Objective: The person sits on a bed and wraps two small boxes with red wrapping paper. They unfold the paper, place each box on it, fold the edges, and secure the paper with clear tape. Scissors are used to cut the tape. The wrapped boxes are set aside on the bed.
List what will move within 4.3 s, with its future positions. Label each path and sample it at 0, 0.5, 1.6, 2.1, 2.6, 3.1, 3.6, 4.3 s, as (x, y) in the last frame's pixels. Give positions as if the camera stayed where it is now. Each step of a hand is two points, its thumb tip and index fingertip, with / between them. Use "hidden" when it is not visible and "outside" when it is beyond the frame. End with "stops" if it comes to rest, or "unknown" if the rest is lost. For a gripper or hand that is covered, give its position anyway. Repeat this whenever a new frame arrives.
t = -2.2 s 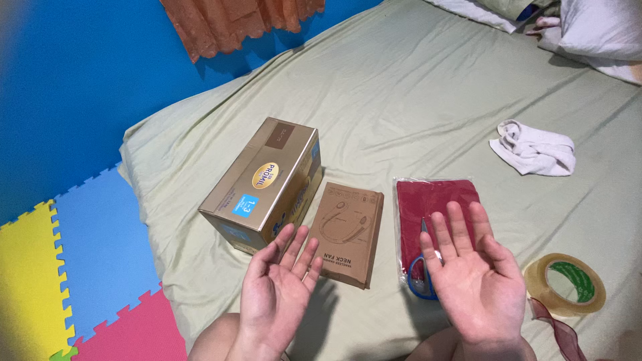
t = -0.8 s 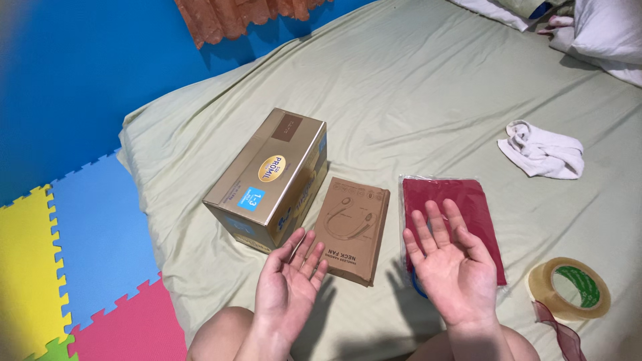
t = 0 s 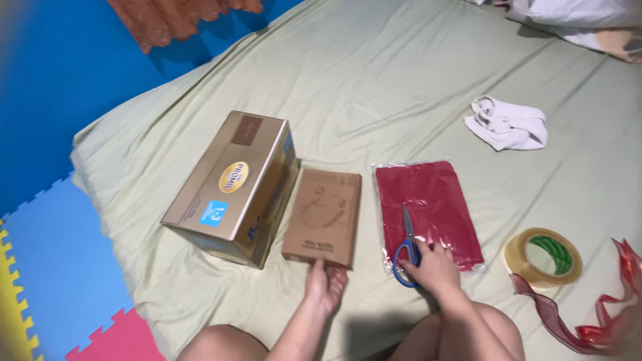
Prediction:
blue-handled scissors: (409, 251) (425, 239) (466, 290) stops
clear plastic bag: (426, 216) (426, 216) (354, 219) (374, 257) (371, 250) (368, 272) (384, 279) (402, 269)
red paper with heart cutouts: hidden hidden hidden (369, 242) (366, 238) (363, 259) (361, 266) (371, 246)
plain red paper sheet: (427, 214) (427, 214) (357, 209) (369, 243) (366, 239) (363, 259) (361, 265) (371, 246)
left hand: (321, 251)/(330, 253) (387, 268)/(371, 263) (341, 276)/(342, 263) (360, 288)/(353, 267) (348, 242)/(344, 236) (378, 248)/(370, 231) (394, 268)/(388, 236) (382, 257)/(382, 233)
right hand: (401, 263)/(415, 236) (408, 248)/(424, 230) (424, 245)/(400, 239) (407, 245)/(405, 232) (404, 231)/(429, 213) (423, 257)/(447, 218) (444, 256)/(429, 247) (404, 248)/(408, 242)

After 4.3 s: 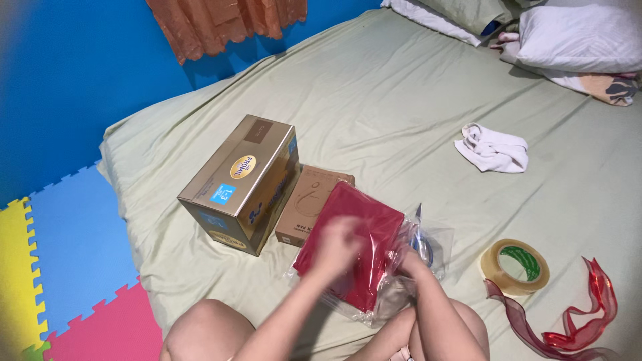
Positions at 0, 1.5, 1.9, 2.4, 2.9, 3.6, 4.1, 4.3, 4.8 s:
clear plastic bag: (376, 259) (366, 101) (392, 192) stops
red paper with heart cutouts: (351, 244) (509, 207) (435, 202) (386, 192) (360, 216) (380, 209) (376, 216) (369, 223) (478, 208)
plain red paper sheet: (351, 244) (508, 210) (433, 205) (381, 198) (356, 220) (356, 240) (320, 187) (325, 289) (321, 250)
left hand: (358, 243)/(360, 223) (272, 134)/(260, 120) (393, 223)/(395, 216) (320, 205)/(334, 207) (323, 209)/(333, 212) (355, 222)/(360, 225) (289, 200)/(297, 190) (287, 214)/(281, 194) (290, 248)/(277, 232)
right hand: (382, 254)/(386, 251) (492, 236)/(496, 225) (456, 219)/(455, 209) (415, 214)/(411, 205) (395, 224)/(382, 224) (362, 237)/(360, 235) (431, 216)/(420, 212) (421, 213)/(414, 209) (478, 235)/(473, 235)

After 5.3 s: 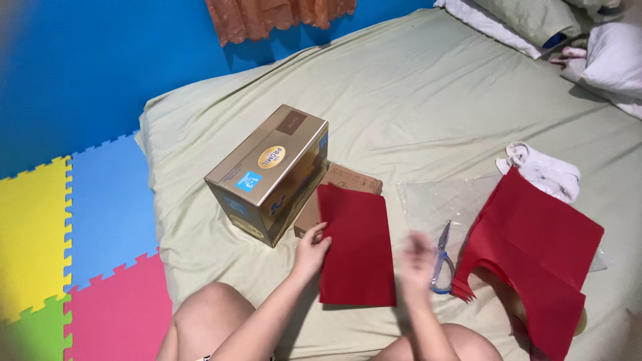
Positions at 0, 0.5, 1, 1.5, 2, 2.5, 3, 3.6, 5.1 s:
brown neck fan box: (336, 186) (336, 186) (336, 186) (336, 186) (335, 201) (348, 198) (360, 215) (305, 201) (305, 201)
red paper with heart cutouts: (530, 251) (530, 251) (530, 251) (530, 251) (530, 251) (508, 227) (486, 201) (428, 219) (434, 256)
plain red paper sheet: (356, 246) (359, 254) (366, 238) (363, 224) (415, 158) (408, 157) stops
left hand: (330, 239)/(327, 225) (349, 244)/(365, 241) (342, 246)/(336, 226) (364, 240)/(370, 229) (337, 248)/(323, 224) (348, 256)/(341, 231) (388, 267)/(379, 241) (360, 212)/(364, 207) (386, 254)/(382, 255)
right hand: (403, 255)/(419, 235) (362, 247)/(361, 250) (428, 231)/(417, 228) (362, 273)/(380, 236) (458, 193)/(472, 180) (476, 254)/(492, 243) (524, 217)/(529, 212) (527, 240)/(527, 236) (371, 230)/(382, 228)

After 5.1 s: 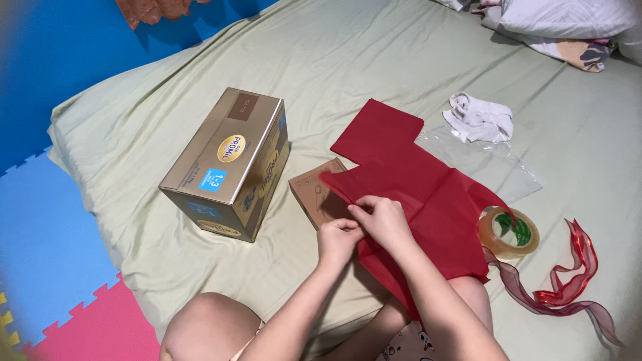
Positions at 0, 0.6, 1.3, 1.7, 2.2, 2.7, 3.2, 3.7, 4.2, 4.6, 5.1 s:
gold Promil box: (228, 163) (228, 163) (228, 163) (228, 163) (208, 139) (177, 133) stops
brown neck fan box: (316, 191) (316, 191) (316, 191) (316, 191) (316, 191) (316, 191) (315, 209) (314, 221) (314, 229) (298, 199) (338, 244)
red paper with heart cutouts: (421, 221) (412, 216) (421, 200) (433, 226) (431, 230) (434, 231) (427, 207) (401, 211) (406, 212) (356, 203) (335, 107)
left hand: (364, 228)/(359, 229) (349, 216)/(353, 218) (265, 233)/(272, 233) (272, 235)/(258, 235) (205, 187)/(213, 160) (310, 201)/(280, 189) (283, 235)/(277, 234) (290, 260)/(262, 248) (313, 233)/(299, 235) (296, 212)/(273, 189) (295, 219)/(313, 206)
right hand: (350, 207)/(358, 203) (371, 223)/(366, 222) (640, 235)/(630, 216) (635, 242)/(625, 223) (620, 225)/(609, 209) (600, 208)/(588, 193) (595, 179)/(594, 166) (349, 215)/(359, 198) (357, 214)/(363, 210) (339, 192)/(341, 173) (433, 160)/(395, 152)

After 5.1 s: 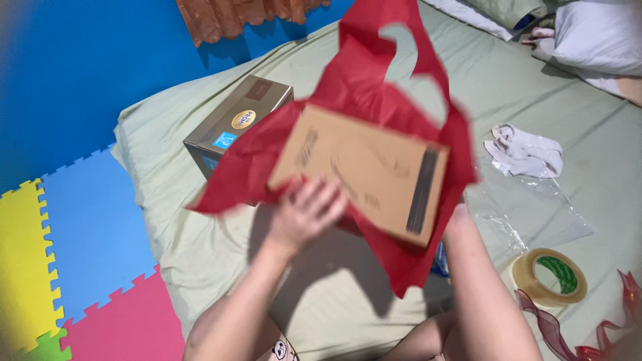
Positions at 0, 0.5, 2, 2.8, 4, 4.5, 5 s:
brown neck fan box: (359, 172) (352, 244) (448, 165) (426, 172) (347, 215) (333, 231) (333, 231)
red paper with heart cutouts: (366, 100) (344, 180) (347, 238) (333, 267) (16, 357) hidden hidden
plain red paper sheet: (405, 127) (405, 127) (405, 127) (405, 127) (405, 127) (405, 127) (390, 136)
left hand: (329, 206)/(345, 193) (338, 283)/(355, 261) (238, 352)/(235, 346) outside/(333, 323) (151, 354)/(126, 343) (322, 279)/(304, 253) (322, 289)/(312, 262)
right hand: (464, 160)/(426, 154) (405, 238)/(417, 227) (478, 215)/(457, 202) (452, 211)/(441, 206) (379, 230)/(372, 236) (402, 200)/(402, 198) (399, 201)/(406, 202)

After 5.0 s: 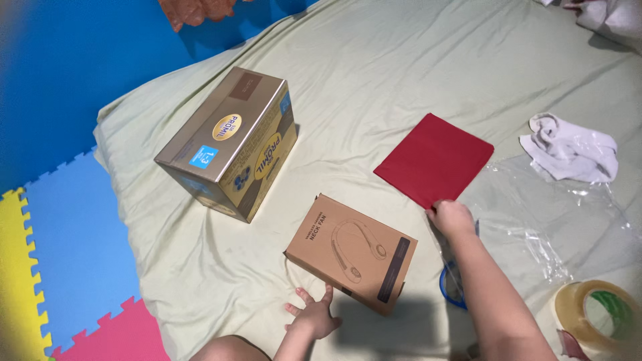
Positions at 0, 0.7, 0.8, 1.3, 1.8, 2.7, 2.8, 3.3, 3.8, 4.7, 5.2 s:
plain red paper sheet: (434, 160) (403, 188) (404, 225) (485, 181) outside outside hidden outside outside outside outside
left hand: (340, 323)/(328, 285) (345, 324)/(333, 285) (343, 322)/(332, 285) (382, 311)/(316, 251) (252, 202)/(238, 187) (288, 259)/(286, 254) (292, 261)/(289, 258) (309, 268)/(310, 267) (293, 260)/(296, 259) (321, 243)/(326, 231) (303, 269)/(258, 263)
right hand: (430, 211)/(438, 210) (444, 192)/(445, 188) (458, 168)/(461, 163) outside (508, 118)/(512, 117) (360, 280)/(348, 265) (364, 277)/(355, 265) (306, 282)/(311, 267) (350, 226)/(359, 223) (405, 314)/(409, 250) (442, 230)/(434, 211)

